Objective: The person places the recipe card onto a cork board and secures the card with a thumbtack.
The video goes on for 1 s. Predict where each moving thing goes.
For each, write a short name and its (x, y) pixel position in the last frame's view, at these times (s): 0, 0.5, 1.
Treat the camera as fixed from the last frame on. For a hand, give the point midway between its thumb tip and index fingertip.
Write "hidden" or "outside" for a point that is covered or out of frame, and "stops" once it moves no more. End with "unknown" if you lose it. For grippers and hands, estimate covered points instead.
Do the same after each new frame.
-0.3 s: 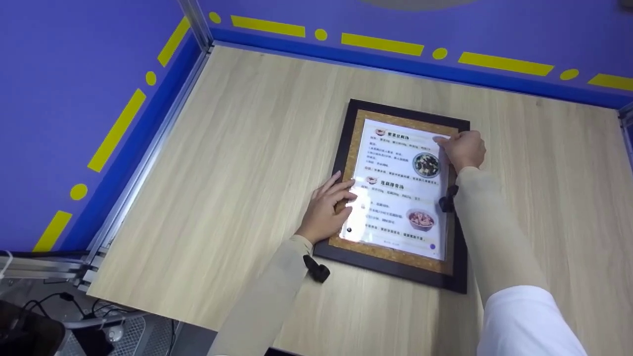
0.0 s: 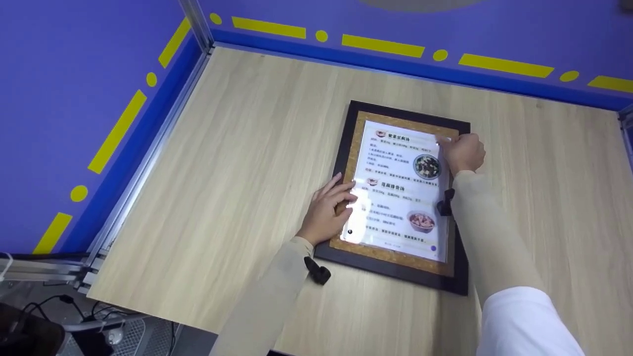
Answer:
right hand: (450, 144) (457, 151) (453, 204)

